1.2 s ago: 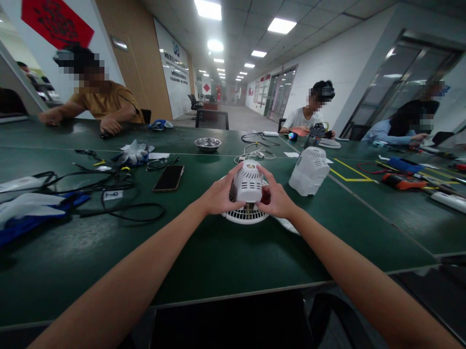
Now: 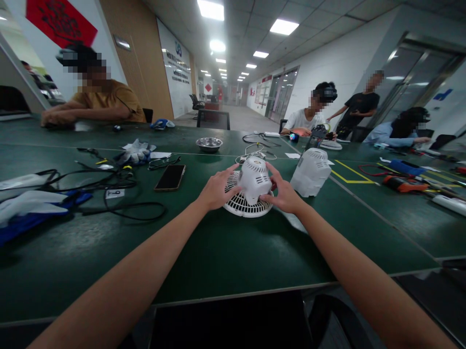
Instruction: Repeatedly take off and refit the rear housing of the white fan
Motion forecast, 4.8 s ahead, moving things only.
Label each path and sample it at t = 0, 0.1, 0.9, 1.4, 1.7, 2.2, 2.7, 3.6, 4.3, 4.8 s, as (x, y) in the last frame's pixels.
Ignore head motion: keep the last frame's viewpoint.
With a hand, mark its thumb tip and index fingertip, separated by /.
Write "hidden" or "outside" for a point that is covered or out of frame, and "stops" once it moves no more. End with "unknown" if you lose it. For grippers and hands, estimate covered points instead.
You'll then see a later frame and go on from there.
white vented rear motor housing: (255, 178) (256, 177) (272, 166) (264, 183) (274, 179) (285, 176) (271, 175) stops
white round fan grille with motor: (246, 198) (246, 196) (246, 185) (244, 180) (247, 183) (243, 185) stops
tall white plastic fan body: (311, 173) (311, 173) (311, 173) (311, 173) (311, 173) (311, 173) (312, 172) (310, 152) (308, 165) (309, 167)
left hand: (240, 187)/(237, 164) (234, 180)/(230, 164) (215, 163)/(220, 160) (225, 169)/(224, 174) (228, 173)/(226, 175) (228, 176)/(224, 177) stops
right hand: (261, 196)/(266, 164) (264, 193)/(268, 163) (268, 181)/(281, 161) (265, 180)/(249, 183) unknown

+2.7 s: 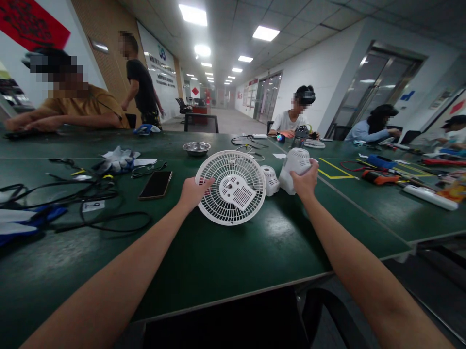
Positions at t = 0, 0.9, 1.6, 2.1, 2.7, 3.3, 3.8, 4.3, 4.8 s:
tall white plastic fan body: (296, 171) (292, 152) (292, 164) (293, 166) (295, 165) (297, 159) (293, 171) stops
left hand: (214, 180)/(211, 182) (214, 181)/(211, 182) (214, 180)/(211, 183) (213, 181)/(211, 182) (214, 180)/(211, 182) (213, 181)/(211, 182) (211, 182)/(209, 186) (209, 182)/(202, 184) (202, 170)/(205, 176)
right hand: (294, 171)/(311, 159) (280, 165)/(300, 159) (285, 171)/(302, 164) (293, 165)/(308, 158) (296, 164)/(312, 155) (296, 162)/(317, 151) (254, 184)/(263, 176) (250, 180)/(244, 189) (249, 180)/(246, 180)

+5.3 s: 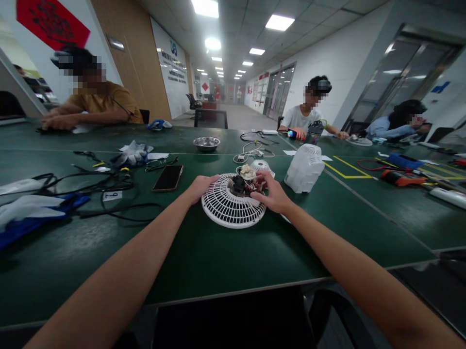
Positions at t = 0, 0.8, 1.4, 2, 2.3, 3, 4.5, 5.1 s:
white vented rear motor housing: (261, 170) (272, 168) (269, 166) (267, 166) (266, 167) (266, 167) (247, 178) (243, 181)
left hand: (220, 176)/(220, 182) (221, 176)/(219, 184) (221, 176)/(219, 184) (220, 176)/(219, 185) (221, 176)/(219, 184) (220, 176)/(219, 185) (238, 188)/(238, 173) (239, 196)/(235, 183)
right hand: (252, 192)/(256, 174) (283, 165)/(276, 167) (281, 166)/(270, 168) (279, 167)/(268, 169) (279, 167)/(269, 169) (279, 167)/(269, 169) (254, 190)/(257, 161) (251, 197)/(254, 162)

